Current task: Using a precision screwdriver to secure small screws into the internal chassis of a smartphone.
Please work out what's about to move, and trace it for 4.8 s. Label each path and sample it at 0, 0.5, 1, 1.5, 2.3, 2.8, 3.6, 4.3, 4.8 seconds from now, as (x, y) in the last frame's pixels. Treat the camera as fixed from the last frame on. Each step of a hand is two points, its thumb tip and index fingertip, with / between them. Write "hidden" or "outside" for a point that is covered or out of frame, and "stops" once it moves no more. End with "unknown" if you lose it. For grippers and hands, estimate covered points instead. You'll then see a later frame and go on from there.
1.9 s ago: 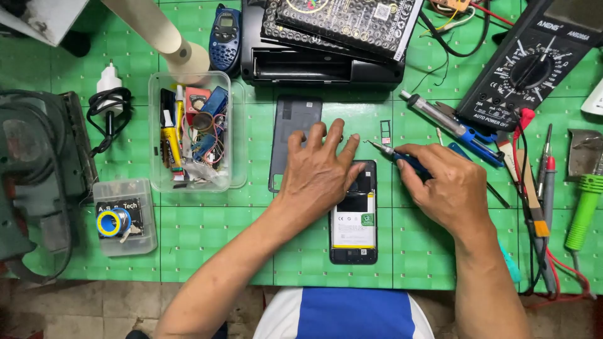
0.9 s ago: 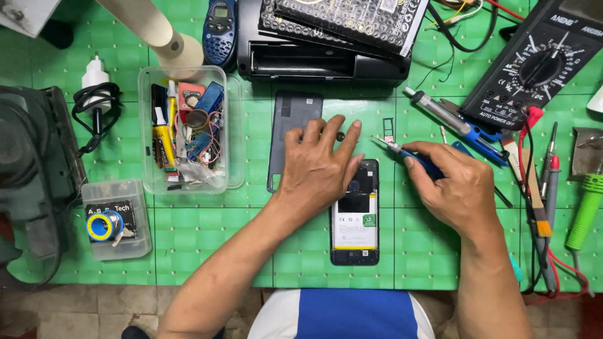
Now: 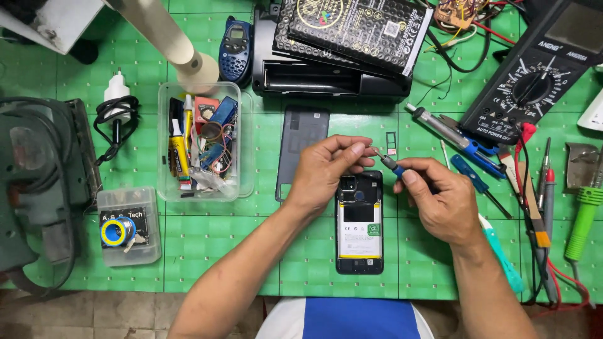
blue precision screwdriver: (401, 172) (398, 176) (402, 176) (403, 176) (425, 176) (388, 176) hidden hidden hidden
tiny screw: (372, 149) (365, 153) (368, 151) (368, 153) (388, 172) hidden hidden hidden hidden
left hand: (362, 145)/(368, 139) (360, 144)/(367, 146) (362, 146)/(367, 146) (364, 147)/(368, 147) (335, 157)/(326, 155) (330, 157)/(317, 158) stops
right hand: (408, 169)/(397, 165) (401, 171)/(392, 166) (404, 171)/(396, 165) (403, 171)/(396, 165) (432, 184)/(431, 173) (424, 175)/(418, 182) (419, 177)/(416, 188) (423, 173)/(404, 178) (407, 172)/(399, 179)

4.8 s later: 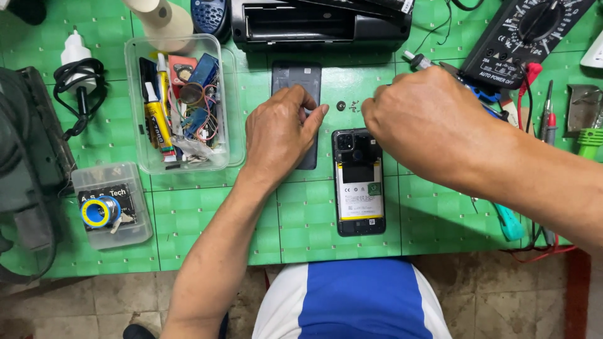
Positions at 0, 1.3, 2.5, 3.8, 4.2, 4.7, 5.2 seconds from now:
blue precision screwdriver: hidden hidden hidden (407, 109) (406, 111) (425, 123) (406, 142)
left hand: (325, 109)/(310, 112) (323, 106)/(308, 111) (322, 108)/(307, 110) (334, 106)/(359, 101) (334, 107)/(354, 103) (355, 106)/(354, 99) (357, 107)/(363, 102)
right hand: (407, 120)/(400, 128) (417, 119)/(398, 121) (398, 126)/(397, 131) (402, 108)/(398, 98) (402, 109)/(399, 100) (417, 122)/(416, 108) (399, 138)/(402, 127)

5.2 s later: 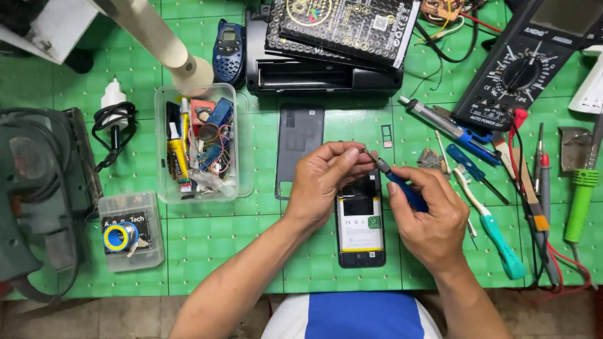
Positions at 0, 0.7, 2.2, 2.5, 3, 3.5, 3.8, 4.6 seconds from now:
left hand: (355, 150)/(361, 144) (356, 152)/(361, 152) (342, 183)/(317, 165) (340, 182)/(317, 167) stops
right hand: (393, 180)/(396, 171) (391, 188)/(392, 179) (403, 167)/(411, 187) (405, 164)/(408, 184) (407, 167)/(405, 185) (400, 168)/(385, 174) (403, 166)/(390, 171) (398, 167)/(391, 171)

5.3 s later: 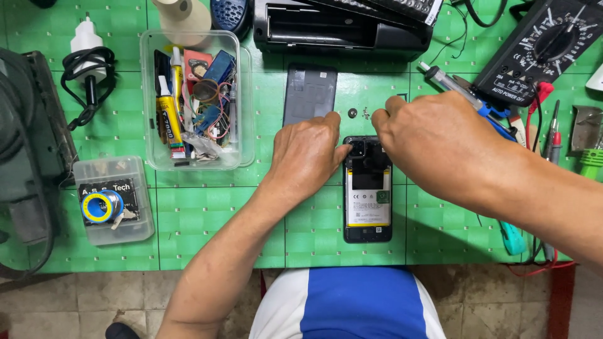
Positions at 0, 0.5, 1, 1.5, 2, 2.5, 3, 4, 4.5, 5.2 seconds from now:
blue precision screwdriver: hidden hidden hidden hidden (399, 131) (449, 134) (453, 147) (450, 147) (446, 146) (421, 138)
small round black magnet: (352, 113) (352, 113) (352, 113) (352, 113) (352, 113) (352, 113) (352, 113) (355, 109) (357, 106) (367, 112)
left hand: (349, 150)/(327, 136) (348, 150)/(328, 136) (348, 151)/(328, 137) (349, 151)/(328, 137) (351, 149)/(328, 134) (344, 117)/(356, 105) (349, 115)/(353, 112) (347, 106)/(351, 110) (355, 102)/(348, 111) (365, 109)/(363, 111)
right hand: (415, 130)/(400, 133) (421, 133)/(406, 136) (429, 139)/(422, 156) (409, 139)/(402, 142) (433, 134)/(428, 136) (446, 137)/(453, 125) (446, 141)/(453, 132) (444, 149)/(454, 135) (441, 148)/(449, 134) (403, 135)/(405, 124)

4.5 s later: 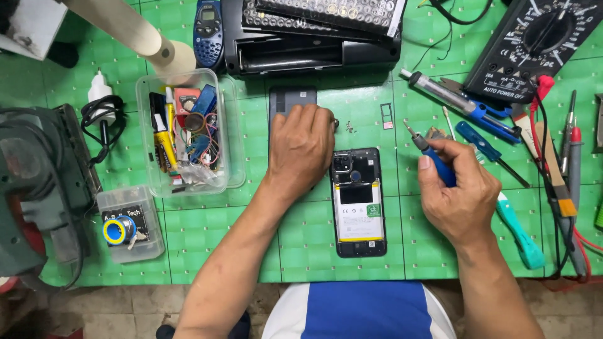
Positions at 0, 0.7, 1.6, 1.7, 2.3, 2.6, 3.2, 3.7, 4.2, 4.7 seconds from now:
blue precision screwdriver: (432, 155) (398, 151) (367, 124) (369, 124) (387, 114) (385, 119) (378, 127) (377, 127) (392, 120) (372, 148)
small round black magnet: (335, 122) (345, 128) (342, 127) (343, 127) (365, 117) (364, 121) hidden hidden (367, 126) (367, 126)
left hand: (330, 119)/(325, 129) (340, 125)/(340, 127) (334, 125)/(335, 127) (334, 125)/(335, 126) (338, 125)/(339, 126) (336, 122)/(340, 124) (352, 131)/(352, 127) (344, 124)/(342, 124) (337, 122)/(341, 120) (342, 127)/(347, 122)
right hand: (426, 157)/(434, 143) (380, 149)/(378, 138) (345, 130)/(342, 117) (344, 130)/(344, 117) (366, 122)/(368, 107) (366, 125)/(364, 111) (360, 134)/(358, 123) (365, 132)/(362, 121) (375, 121)/(372, 114) (352, 144)/(344, 132)

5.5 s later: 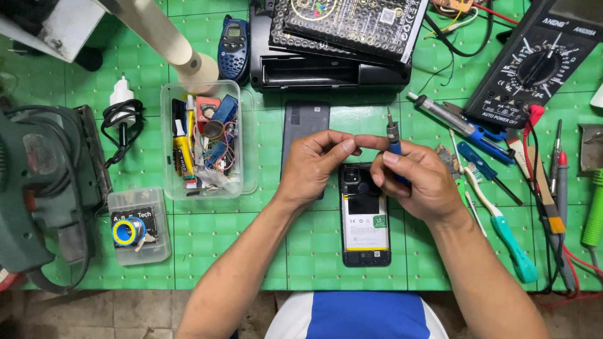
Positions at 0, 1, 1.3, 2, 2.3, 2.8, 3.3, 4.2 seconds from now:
blue precision screwdriver: (395, 147) (396, 154) (392, 155) (386, 152) stops
left hand: (354, 142)/(358, 136) (349, 137)/(354, 132) (347, 138)/(353, 136) (339, 132)/(344, 131) (340, 131)/(344, 130) (337, 131)/(341, 133) (337, 133)/(342, 136) (339, 135)/(344, 139)
right hand: (388, 157)/(363, 137) (406, 148)/(358, 134) (405, 144)/(362, 137) (382, 149)/(380, 143) stops

